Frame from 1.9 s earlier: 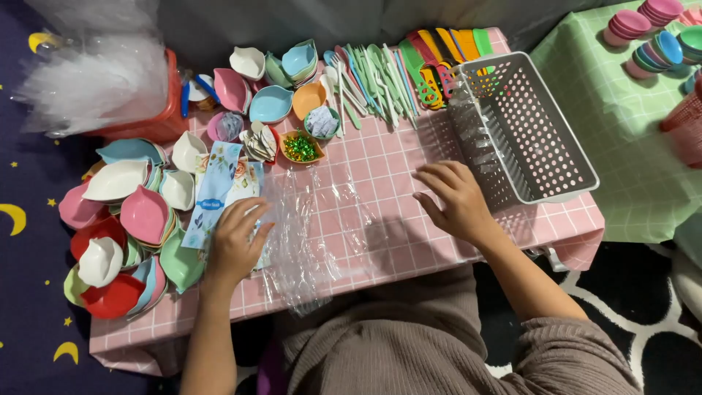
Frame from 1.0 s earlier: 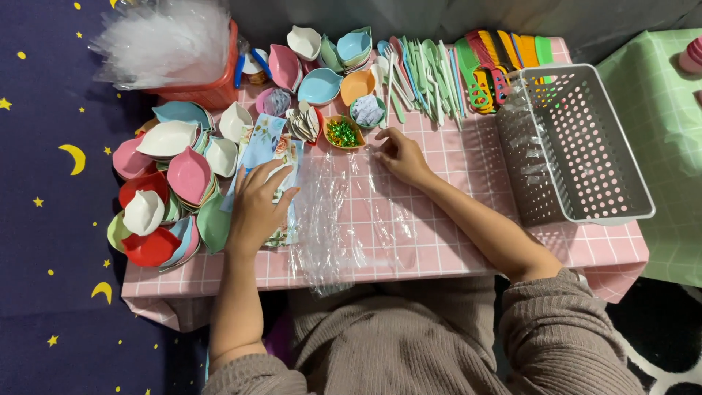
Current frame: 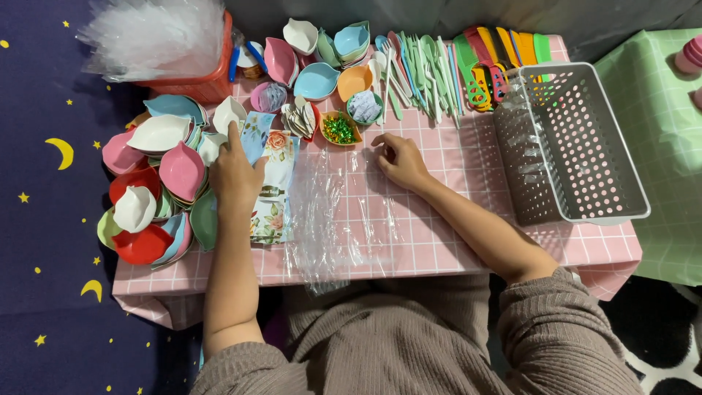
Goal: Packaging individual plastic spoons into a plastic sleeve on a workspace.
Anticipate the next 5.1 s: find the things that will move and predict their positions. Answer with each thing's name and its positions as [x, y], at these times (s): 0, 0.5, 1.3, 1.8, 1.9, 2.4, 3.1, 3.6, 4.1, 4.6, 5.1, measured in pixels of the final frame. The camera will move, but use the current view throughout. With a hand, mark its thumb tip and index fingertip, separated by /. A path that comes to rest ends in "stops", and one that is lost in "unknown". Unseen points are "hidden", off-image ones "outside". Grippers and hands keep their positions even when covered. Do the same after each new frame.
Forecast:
blue floral paper card: [249, 151] [247, 138] [331, 134] [358, 140] [361, 147] [370, 166] [359, 144] stops
left hand: [263, 161]/[230, 126] [248, 153]/[243, 146] [341, 146]/[350, 139] [345, 157]/[337, 138] [335, 153]/[333, 135] [342, 195]/[363, 167] [347, 186]/[354, 153] [352, 188]/[358, 148] [351, 185]/[353, 147] [355, 182]/[353, 144] [354, 177]/[355, 145]
right hand: [378, 159]/[371, 145] [376, 157]/[369, 143] [396, 140]/[379, 147] [401, 131]/[396, 139] [401, 130]/[398, 138] [401, 126]/[394, 136] [370, 154]/[371, 160] [372, 152]/[372, 162] [372, 156]/[372, 161] [365, 168]/[371, 176] [367, 167]/[373, 176]

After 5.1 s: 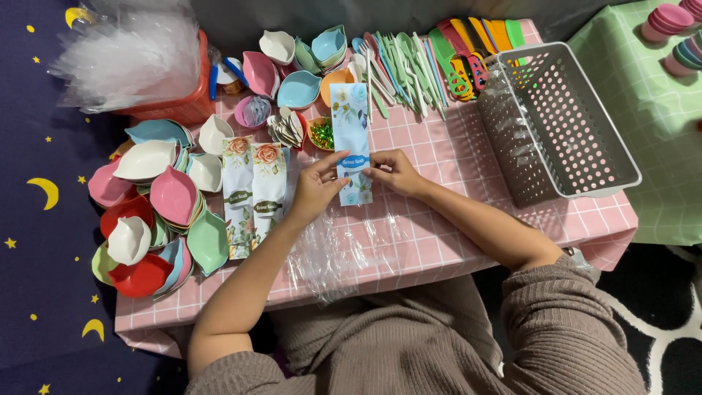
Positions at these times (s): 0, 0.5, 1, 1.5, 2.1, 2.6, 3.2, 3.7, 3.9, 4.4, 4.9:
blue floral paper card: [351, 144] [349, 146] [358, 149] [379, 121] [372, 137] [363, 153] [348, 177] [362, 157] [368, 151] [415, 90] [413, 90]
clear plastic sleeve: hidden hidden hidden hidden [372, 214] [371, 223] [365, 233] [391, 203] [378, 189] [338, 145] [338, 147]
left hand: [351, 180]/[349, 148] [347, 179]/[346, 149] [350, 182]/[349, 153] [358, 198]/[362, 179] [354, 209]/[347, 202] [340, 216]/[339, 208] [336, 176]/[324, 157] [337, 174]/[330, 146] [322, 164]/[332, 152] [310, 154]/[303, 133] [349, 152]/[330, 117]
right hand: [362, 169]/[369, 177] [360, 173]/[368, 177] [360, 166]/[365, 177] [381, 128]/[380, 141] [380, 142]/[380, 149] [369, 160]/[372, 166] [359, 189]/[367, 200] [372, 172]/[374, 180] [382, 163]/[378, 169] [411, 113]/[408, 119] [421, 103]/[421, 110]

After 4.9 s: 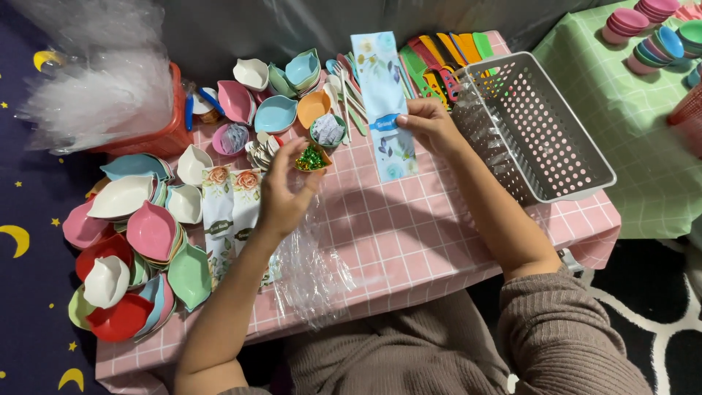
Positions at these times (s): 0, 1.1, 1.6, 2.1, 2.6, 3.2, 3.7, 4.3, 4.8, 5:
blue floral paper card: [384, 108] [386, 72] [348, 99] [354, 105] [343, 114] [362, 86] [417, 47] [448, 71] [446, 80] [435, 77]
clear plastic sleeve: [313, 170] [344, 168] [338, 170] [339, 168] [335, 171] [331, 168] [341, 171] [348, 174] stops
left hand: [324, 173]/[303, 141] [344, 163]/[339, 129] [330, 148]/[332, 138] [334, 149]/[317, 121] [320, 139]/[322, 135] [315, 137]/[309, 138] [326, 144]/[320, 140] [344, 156]/[336, 152] stops
right hand: [393, 120]/[394, 127] [397, 99]/[385, 95] [354, 134]/[360, 139] [364, 140]/[363, 137] [357, 154]/[360, 152] [372, 128]/[371, 127] [415, 72]/[410, 58] [396, 104]/[418, 89] [387, 110]/[410, 98] [383, 105]/[401, 92]

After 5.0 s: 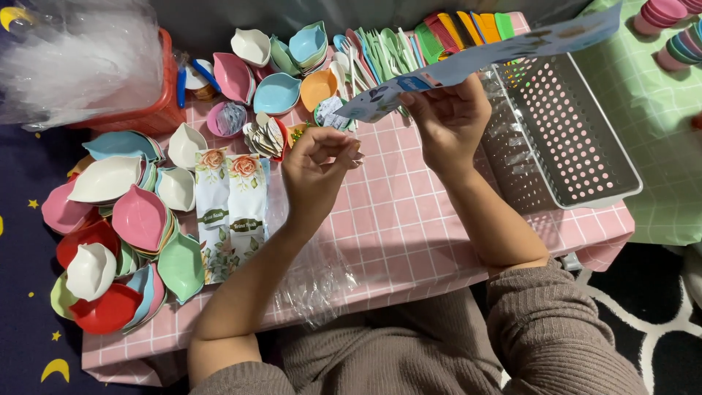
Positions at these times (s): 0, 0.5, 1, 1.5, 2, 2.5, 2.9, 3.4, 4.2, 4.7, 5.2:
blue floral paper card: [466, 66] [440, 48] [417, 50] [393, 56] [384, 67] [393, 71] [380, 82] [384, 78] [376, 94] [360, 108] [364, 130]
left hand: [355, 147]/[347, 143] [349, 142]/[340, 139] [344, 141]/[338, 139] [347, 141]/[336, 133] [351, 144]/[342, 133] [357, 150]/[350, 134] [351, 143]/[343, 130] [347, 142]/[341, 126] [350, 147]/[348, 146] [344, 141]/[331, 132] [348, 144]/[335, 119]
right hand: [404, 95]/[426, 81] [401, 91]/[414, 74] [391, 93]/[401, 75] [376, 105]/[380, 85] [383, 93]/[383, 71] [393, 82]/[388, 73] [379, 95]/[379, 91] [383, 87]/[392, 80] [374, 98]/[385, 95] [380, 97]/[371, 93] [378, 105]/[383, 99]

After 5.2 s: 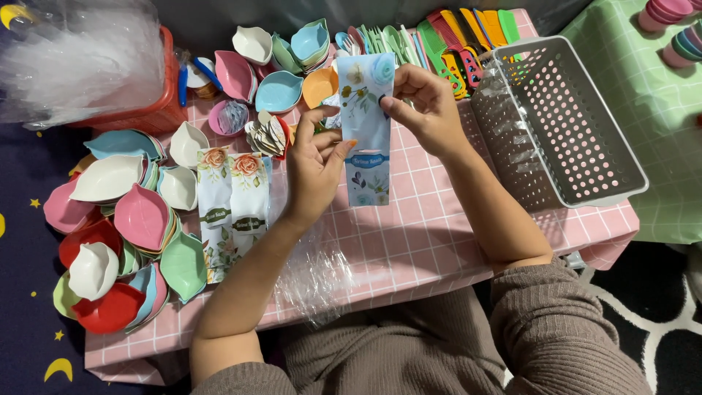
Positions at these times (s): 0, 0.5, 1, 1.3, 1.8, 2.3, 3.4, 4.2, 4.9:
blue floral paper card: [366, 126] [363, 151] [350, 144] [335, 145] [336, 168] [342, 154] [341, 158] [330, 161] [336, 165]
clear plastic sleeve: [369, 173] [368, 178] [351, 168] [340, 166] [337, 171] [342, 159] [341, 158] [330, 161] [336, 161]
left hand: [350, 141]/[337, 116] [351, 137]/[332, 106] [340, 129]/[313, 100] [330, 140]/[329, 150] [333, 140]/[335, 141] [335, 149]/[337, 140] [341, 153]/[324, 121] [323, 152]/[303, 121] [327, 156]/[304, 131]
right hand: [380, 101]/[386, 95] [373, 96]/[374, 89] [362, 94]/[365, 88] [339, 92]/[334, 79] [334, 114]/[335, 100] [345, 101]/[353, 95] [337, 103]/[343, 99] [388, 73]/[385, 71] [373, 68]/[371, 70]

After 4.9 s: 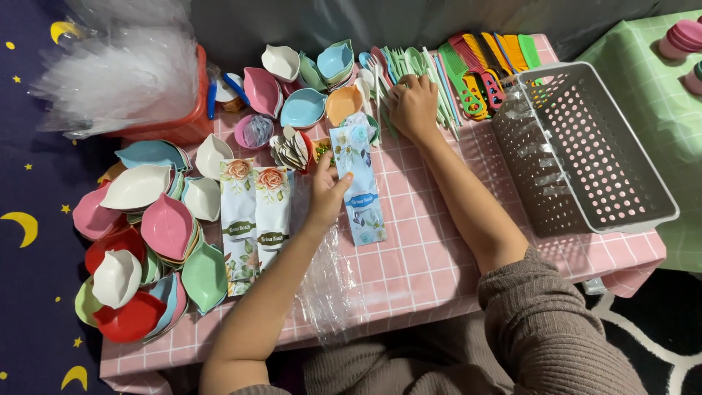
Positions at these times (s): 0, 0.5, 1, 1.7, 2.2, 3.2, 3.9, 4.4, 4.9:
blue floral paper card: [358, 184] [360, 187] [359, 185] [357, 186] [357, 185] [358, 186] [367, 201] [369, 202] [362, 196]
clear plastic sleeve: [358, 181] [360, 184] [359, 182] [357, 182] [357, 182] [358, 183] [367, 198] [369, 199] [362, 192]
white plastic spoon: hidden hidden hidden [377, 99] [377, 97] [401, 76] [422, 62] [401, 78] [435, 69]
white plastic chopstick: hidden hidden [402, 80] [400, 117] [402, 123] [408, 136] stops
left hand: [350, 176]/[327, 150] [344, 179]/[335, 156] [346, 177]/[334, 154] [342, 175]/[333, 154] [346, 175]/[333, 153] [345, 165]/[334, 152] [361, 175]/[362, 177] [363, 177]/[367, 172] [354, 171]/[356, 169]
right hand: [395, 91]/[393, 93] [376, 105]/[384, 105] [401, 82]/[400, 83] [391, 125]/[387, 122] [372, 115]/[366, 114] [397, 97]/[398, 79] [425, 52]/[419, 50] [397, 69]/[400, 52] [433, 60]/[428, 57]

